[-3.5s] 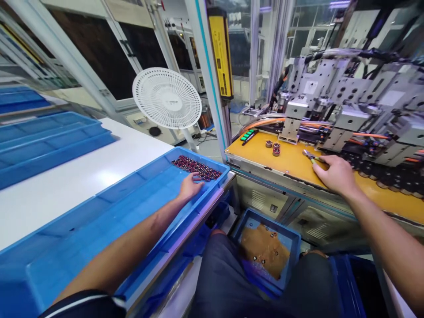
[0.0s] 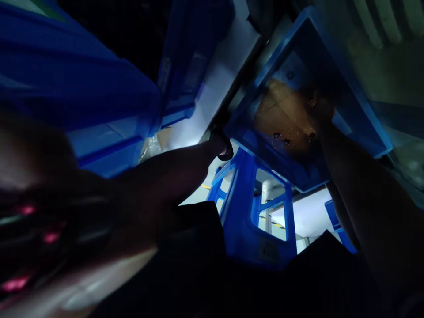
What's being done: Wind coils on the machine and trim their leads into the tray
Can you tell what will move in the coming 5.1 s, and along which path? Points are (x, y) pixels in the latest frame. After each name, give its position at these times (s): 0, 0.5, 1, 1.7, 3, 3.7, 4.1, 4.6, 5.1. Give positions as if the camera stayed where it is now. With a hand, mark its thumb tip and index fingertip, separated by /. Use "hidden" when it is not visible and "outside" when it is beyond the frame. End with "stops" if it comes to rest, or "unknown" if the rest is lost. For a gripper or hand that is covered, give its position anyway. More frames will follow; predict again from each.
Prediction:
right hand: (305, 103)/(314, 95) (298, 105)/(302, 98) unknown

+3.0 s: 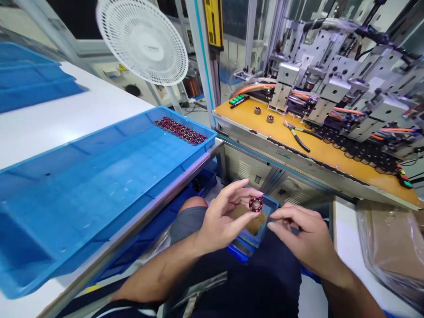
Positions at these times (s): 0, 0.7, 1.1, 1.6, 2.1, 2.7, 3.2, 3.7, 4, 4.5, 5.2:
ring stator with red windings: (256, 204) (267, 204) (250, 219) (248, 219) (252, 219) (256, 231) (253, 235) (256, 243) (254, 241) (253, 250) (248, 248)
left hand: (256, 215)/(249, 181) (265, 215)/(263, 181) (255, 232)/(250, 192) (247, 231)/(240, 188) (250, 232)/(249, 196) (254, 247)/(261, 229) (251, 250)/(260, 232) (253, 260)/(262, 237) (252, 259)/(260, 238) (249, 272)/(262, 242) (246, 276)/(257, 243)
right hand: (271, 224)/(271, 227) (269, 249)/(271, 244) (262, 227)/(264, 233) (261, 234)/(261, 240) (266, 229)/(264, 241) (265, 233)/(271, 252) (270, 236)/(278, 245) (258, 229)/(265, 234) (263, 242)/(271, 245) (261, 247)/(261, 257) (268, 267)/(270, 266)

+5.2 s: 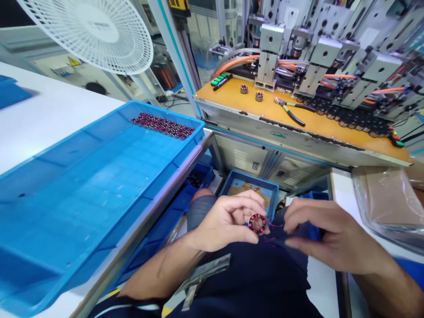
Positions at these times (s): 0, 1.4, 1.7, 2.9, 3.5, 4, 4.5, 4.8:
ring stator with red windings: (258, 223) (262, 216) (264, 207) (257, 210) (253, 211) (254, 228) (258, 212) (266, 221)
left hand: (261, 248)/(266, 218) (262, 230)/(266, 215) (260, 222)/(267, 202) (249, 250)/(246, 216) (247, 226)/(249, 209) (242, 217)/(261, 225) (250, 238)/(235, 214) (258, 217)/(269, 222)
right hand: (280, 237)/(282, 235) (275, 216)/(272, 221) (276, 211)/(274, 217) (275, 211)/(269, 213) (268, 217)/(261, 220) (267, 224)/(260, 232) (278, 209)/(271, 213) (279, 216)/(272, 219)

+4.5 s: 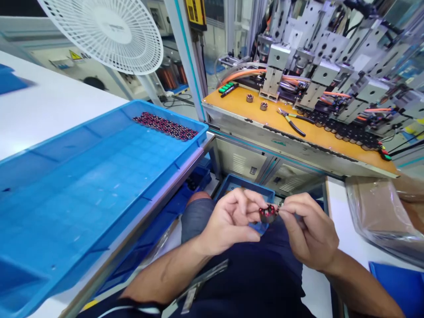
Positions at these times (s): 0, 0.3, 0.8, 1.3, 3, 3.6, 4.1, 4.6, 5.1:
cutting pliers with green and black handles: (291, 120) (291, 120) (291, 120) (291, 120) (291, 120) (291, 120) (292, 122) (275, 225) (266, 228)
ring stator with red windings: (268, 214) (274, 223) (270, 215) (267, 209) (261, 209) (255, 212) (234, 201) (244, 192) (246, 197)
left hand: (261, 238)/(245, 215) (267, 219)/(275, 225) (270, 232)/(255, 219) (266, 222)/(266, 210) (263, 217)/(269, 209) (253, 222)/(262, 216) (234, 210)/(238, 202) (241, 203)/(248, 195) (244, 207)/(252, 199)
right hand: (285, 212)/(280, 215) (286, 218)/(281, 221) (286, 212)/(283, 217) (274, 218)/(275, 226) (301, 207)/(298, 217) (279, 160)/(281, 170) (288, 138)/(298, 131) (275, 239)/(272, 214) (269, 260)/(266, 218)

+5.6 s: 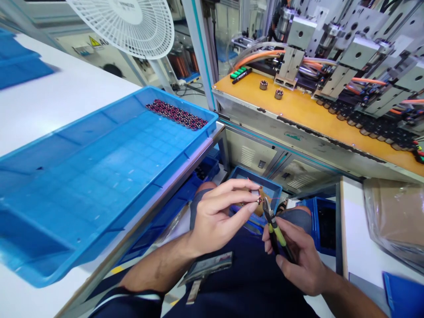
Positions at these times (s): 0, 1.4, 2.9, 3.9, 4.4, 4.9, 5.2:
cutting pliers with green and black handles: (274, 230) (278, 235) (291, 193) (302, 103) (301, 102) (305, 99) (304, 98)
ring stator with red windings: (255, 195) (257, 203) (228, 200) (197, 131) (189, 119) hidden hidden
left hand: (252, 207)/(261, 200) (253, 213)/(239, 207) (227, 210)/(228, 193) (201, 128)/(199, 126) (199, 120)/(193, 110) (273, 77)/(269, 70) (271, 79)/(264, 67)
right hand: (277, 257)/(274, 220) (285, 270)/(281, 224) (293, 203)/(288, 179) (299, 109)/(306, 107) (301, 104)/(308, 101) stops

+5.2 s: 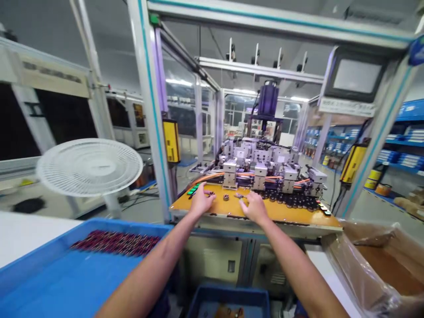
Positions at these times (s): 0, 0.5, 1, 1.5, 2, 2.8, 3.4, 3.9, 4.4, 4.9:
ring stator with copper windings: (210, 193) outside outside outside outside outside outside outside outside outside
left hand: (217, 193)/(211, 186) outside/(161, 285) outside/(176, 289) outside/(193, 298) outside/(209, 310) outside outside outside outside outside
right hand: (241, 201)/(244, 198) (222, 252)/(215, 241) outside outside outside outside outside outside outside outside

